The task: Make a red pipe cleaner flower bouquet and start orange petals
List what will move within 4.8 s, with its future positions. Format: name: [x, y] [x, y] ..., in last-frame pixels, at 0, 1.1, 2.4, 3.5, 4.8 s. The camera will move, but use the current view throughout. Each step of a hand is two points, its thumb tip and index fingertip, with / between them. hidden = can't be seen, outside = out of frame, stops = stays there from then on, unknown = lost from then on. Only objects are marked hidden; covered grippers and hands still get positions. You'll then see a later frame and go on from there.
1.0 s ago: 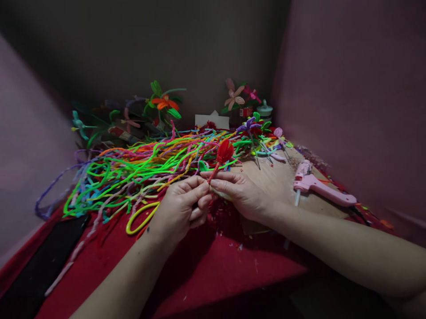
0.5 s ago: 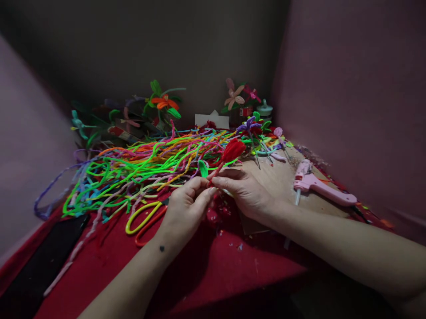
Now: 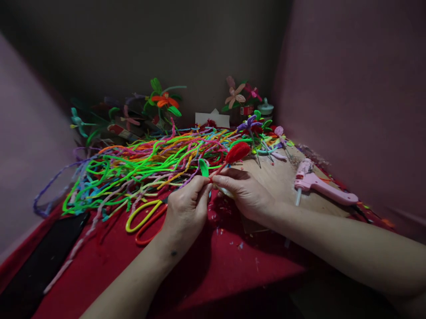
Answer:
red pipe cleaner flower: [232, 157] [224, 152] [224, 150] [227, 153] [227, 153]

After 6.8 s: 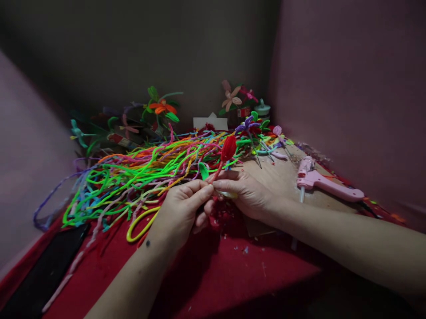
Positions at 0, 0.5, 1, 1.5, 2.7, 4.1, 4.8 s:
red pipe cleaner flower: [226, 154] [232, 156] [225, 152] [227, 152] [224, 151] [226, 151] [236, 137]
green pipe cleaner leaf: [204, 171] [204, 171] [204, 171] [204, 171] [204, 171] [204, 171] [206, 181]
left hand: [216, 187]/[213, 198] [212, 191]/[216, 192] [212, 185]/[210, 191] [214, 187]/[211, 195] [213, 187]/[213, 190] [212, 187]/[212, 193] [206, 186]/[202, 195]
right hand: [215, 186]/[214, 184] [214, 183]/[217, 182] [214, 183]/[213, 181] [215, 185]/[213, 181] [214, 185]/[211, 185] [215, 184]/[210, 179] [220, 171]/[220, 167]

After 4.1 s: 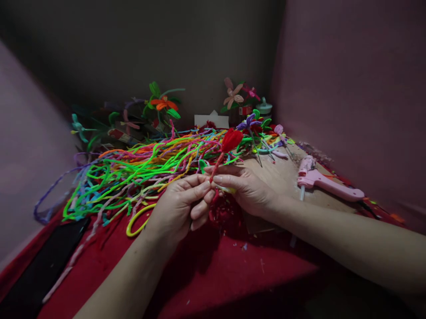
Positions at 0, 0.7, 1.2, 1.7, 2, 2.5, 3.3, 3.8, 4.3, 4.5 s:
red pipe cleaner flower: [227, 147] [238, 133] [234, 141] [226, 149] [223, 150] [223, 151] [219, 150] [219, 151] [217, 150] [218, 148]
green pipe cleaner leaf: [203, 166] [206, 177] [205, 172] [204, 154] [207, 154] [216, 151] [212, 152] [207, 150] [208, 152] [211, 156]
left hand: [213, 184]/[212, 189] [207, 182]/[202, 192] [204, 188]/[200, 199] [211, 175]/[208, 183] [211, 180]/[209, 183] [214, 187]/[214, 184] [217, 189]/[210, 189] [211, 187]/[209, 186] [214, 186]/[210, 189] [216, 187]/[209, 189]
right hand: [216, 180]/[210, 175] [220, 167]/[221, 163] [219, 172]/[219, 168] [215, 179]/[216, 177] [215, 181]/[217, 178] [216, 179]/[216, 179] [217, 179]/[217, 178] [214, 182]/[214, 177] [213, 183]/[209, 180] [213, 185]/[207, 180]

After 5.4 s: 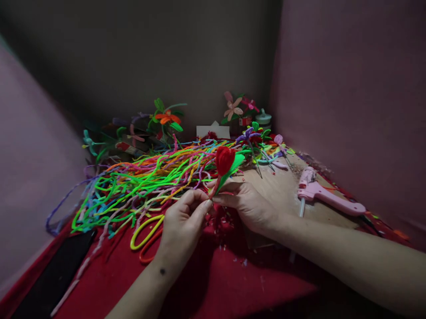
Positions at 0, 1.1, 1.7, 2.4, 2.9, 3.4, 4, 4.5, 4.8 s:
red pipe cleaner flower: [223, 167] [221, 164] [225, 163] [231, 158] [235, 166] [232, 167] [229, 164] [223, 163] [224, 163]
green pipe cleaner leaf: [233, 167] [232, 169] [231, 174] [220, 166] [222, 170] [218, 166] [215, 165] [215, 171] [216, 174]
left hand: [212, 202]/[210, 205] [217, 207]/[214, 219] [214, 208]/[218, 203] [212, 203]/[209, 214] [216, 213]/[215, 220] [213, 205]/[215, 205] [213, 205]/[209, 218] [218, 205]/[217, 218] [215, 208]/[218, 200]
right hand: [213, 196]/[215, 199] [217, 206]/[208, 201] [212, 199]/[213, 199] [214, 203]/[215, 196] [219, 215]/[218, 211] [213, 197]/[208, 195] [215, 204]/[209, 201] [217, 202]/[211, 199] [215, 198]/[213, 198]

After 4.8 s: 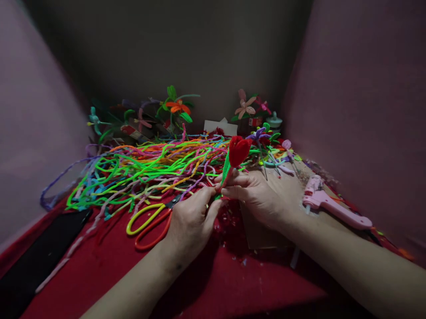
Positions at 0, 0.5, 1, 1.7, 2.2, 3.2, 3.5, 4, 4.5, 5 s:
red pipe cleaner flower: [236, 157] [240, 158] [234, 152] [235, 151] [238, 155] [254, 147] [251, 159] [246, 160] [245, 159] [242, 155]
green pipe cleaner leaf: [226, 167] [229, 172] [242, 159] [244, 163] [248, 167] [237, 155] [236, 159] [231, 157] [229, 157] [230, 163]
left hand: [220, 202]/[223, 195] [220, 195]/[226, 194] [221, 195]/[217, 205] [227, 199]/[222, 211] [217, 196]/[221, 206] [222, 197]/[213, 213] [226, 209]/[225, 220] [219, 199]/[223, 196] [225, 199]/[219, 214] [229, 203]/[229, 215]
right hand: [225, 191]/[221, 191] [225, 190]/[222, 187] [225, 191]/[220, 186] [226, 194]/[219, 186] [222, 190]/[218, 188] [224, 194]/[225, 189] [228, 206]/[223, 201] [224, 192]/[223, 187] [225, 193]/[214, 185] [226, 200]/[221, 192]

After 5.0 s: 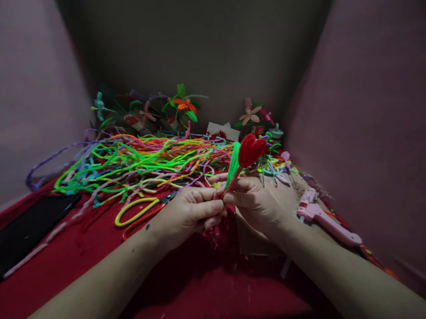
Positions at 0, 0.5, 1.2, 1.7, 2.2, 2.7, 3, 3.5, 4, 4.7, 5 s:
red pipe cleaner flower: [246, 157] [244, 154] [239, 152] [244, 160] [239, 153] [239, 150] [257, 154] [251, 156] [251, 161] [250, 154] [248, 153]
green pipe cleaner leaf: [234, 163] [231, 172] [243, 168] [246, 174] [246, 163] [245, 160] [242, 159] [235, 155] [237, 157] [236, 164] [234, 165]
left hand: [228, 203]/[226, 215] [218, 195]/[224, 202] [223, 199]/[222, 212] [216, 198]/[219, 200] [218, 192]/[213, 206] [220, 194]/[218, 206] [214, 198]/[214, 207] [224, 205]/[217, 217] [216, 199]/[220, 200] [221, 197]/[215, 213] [222, 197]/[217, 209]
right hand: [226, 199]/[221, 191] [222, 195]/[217, 183] [225, 198]/[221, 190] [221, 192]/[220, 187] [222, 186]/[210, 185] [222, 187]/[214, 185] [219, 190]/[218, 188] [225, 198]/[224, 187] [222, 190]/[218, 186] stops

